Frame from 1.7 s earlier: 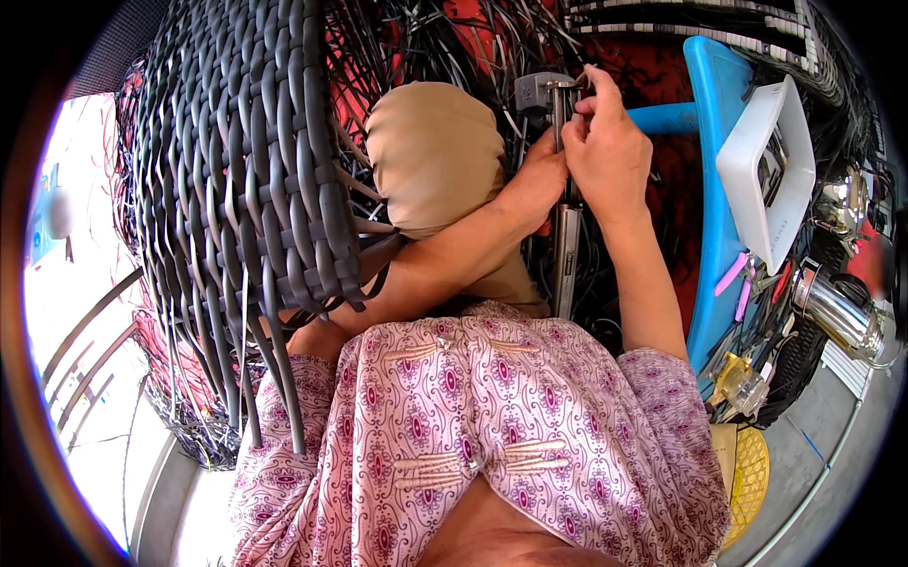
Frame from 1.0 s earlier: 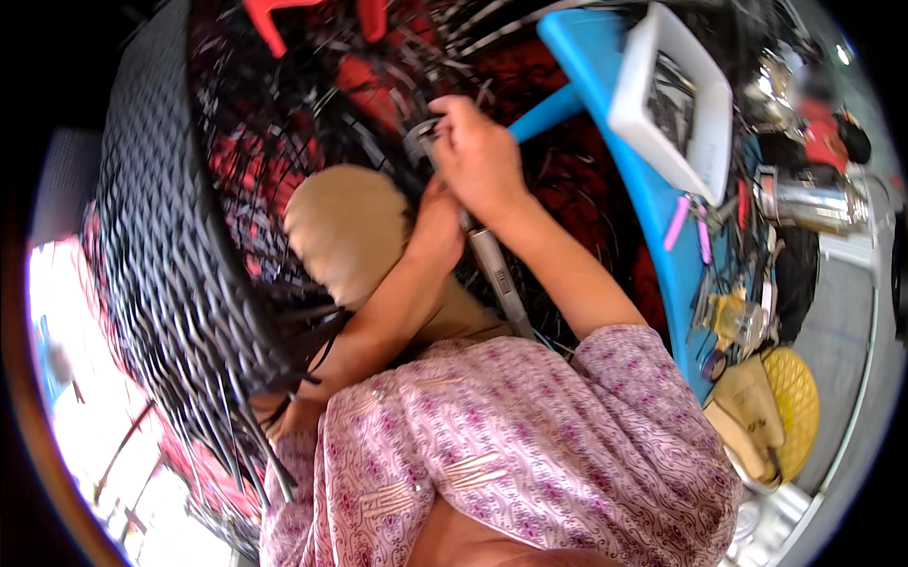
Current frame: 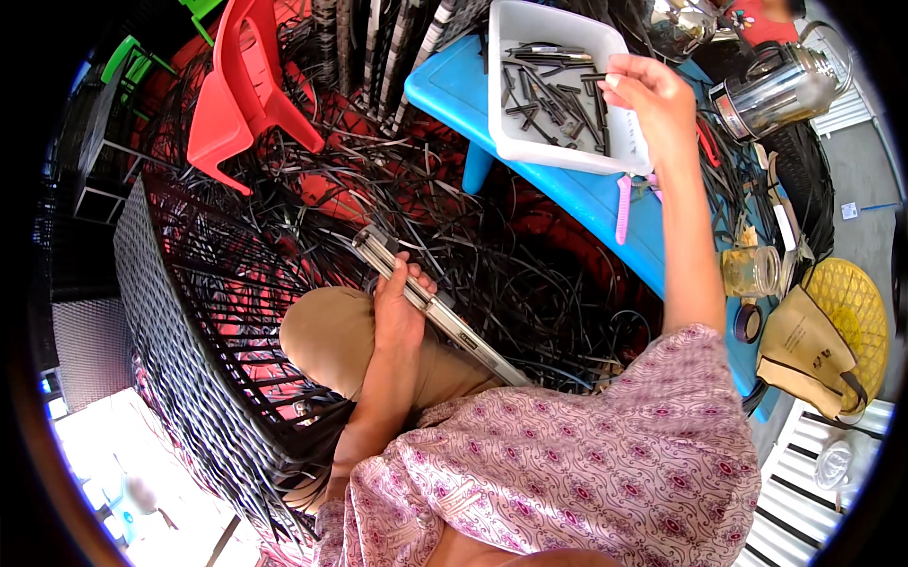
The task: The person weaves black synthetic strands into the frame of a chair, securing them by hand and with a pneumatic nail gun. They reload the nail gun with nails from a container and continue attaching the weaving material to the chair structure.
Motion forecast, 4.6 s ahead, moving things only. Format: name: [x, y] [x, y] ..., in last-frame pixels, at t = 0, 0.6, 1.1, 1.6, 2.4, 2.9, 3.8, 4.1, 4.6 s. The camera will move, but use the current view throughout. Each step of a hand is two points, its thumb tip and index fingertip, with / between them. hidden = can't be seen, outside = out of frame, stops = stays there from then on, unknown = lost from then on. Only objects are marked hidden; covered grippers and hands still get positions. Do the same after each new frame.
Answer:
short black weaving strand: [539, 62] [539, 62] [539, 62] [539, 62] [495, 58] stops
slim pen-like metal tool: [546, 50] [546, 50] [546, 50] [546, 50] [540, 19] [537, 46] stops
right hand: [608, 75]/[605, 62] [583, 75]/[572, 72] [601, 46]/[591, 38] [567, 42]/[554, 31] [567, 34]/[560, 19] [562, 77]/[558, 69] [568, 114]/[569, 105] [563, 127]/[562, 120] [577, 71]/[570, 52]

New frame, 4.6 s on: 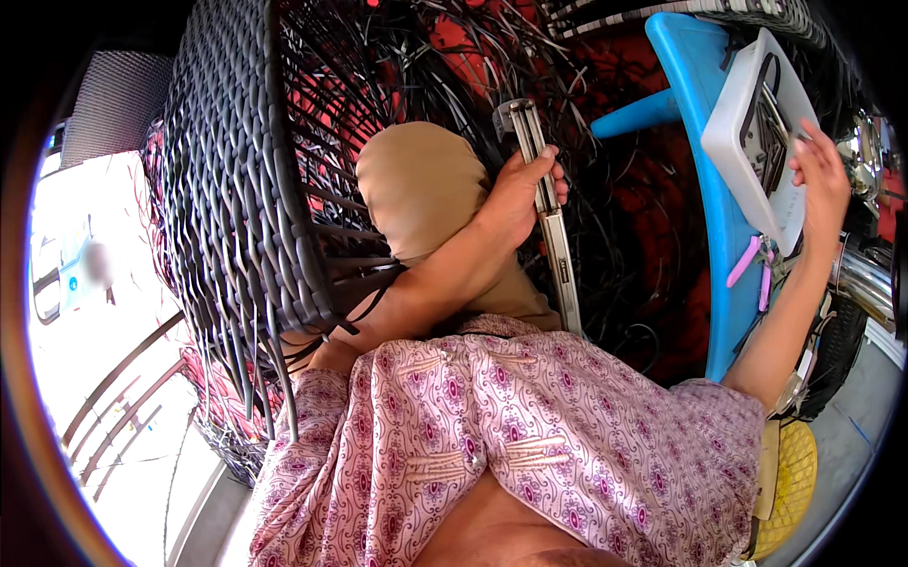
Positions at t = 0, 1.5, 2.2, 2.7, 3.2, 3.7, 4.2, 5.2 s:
small strip of nails: [800, 136] [546, 133] [534, 124] hidden hidden hidden hidden hidden
right hand: [798, 144]/[799, 124] [554, 132]/[552, 119] [542, 127]/[546, 114] [583, 120]/[588, 110] [607, 147]/[610, 132] [780, 141]/[776, 135] [748, 157]/[742, 135] [692, 174]/[682, 148]

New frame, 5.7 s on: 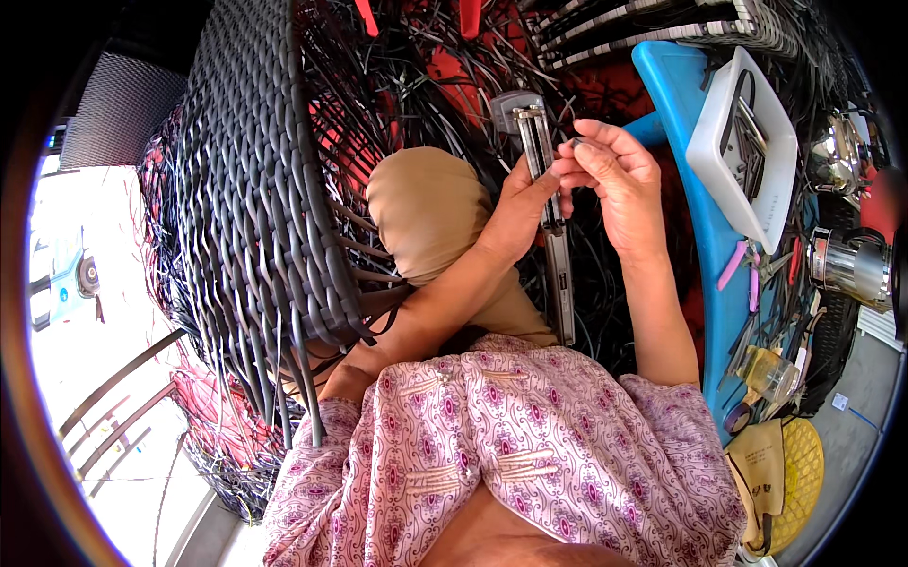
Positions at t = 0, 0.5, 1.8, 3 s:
small strip of nails: [573, 143] [552, 137] [534, 129] hidden
left hand: [561, 169]/[565, 161] [561, 166]/[564, 168] [563, 176]/[565, 172] [508, 129]/[584, 133]
right hand: [585, 144]/[579, 128] [565, 132]/[561, 125] [535, 129]/[540, 111] [553, 190]/[579, 105]

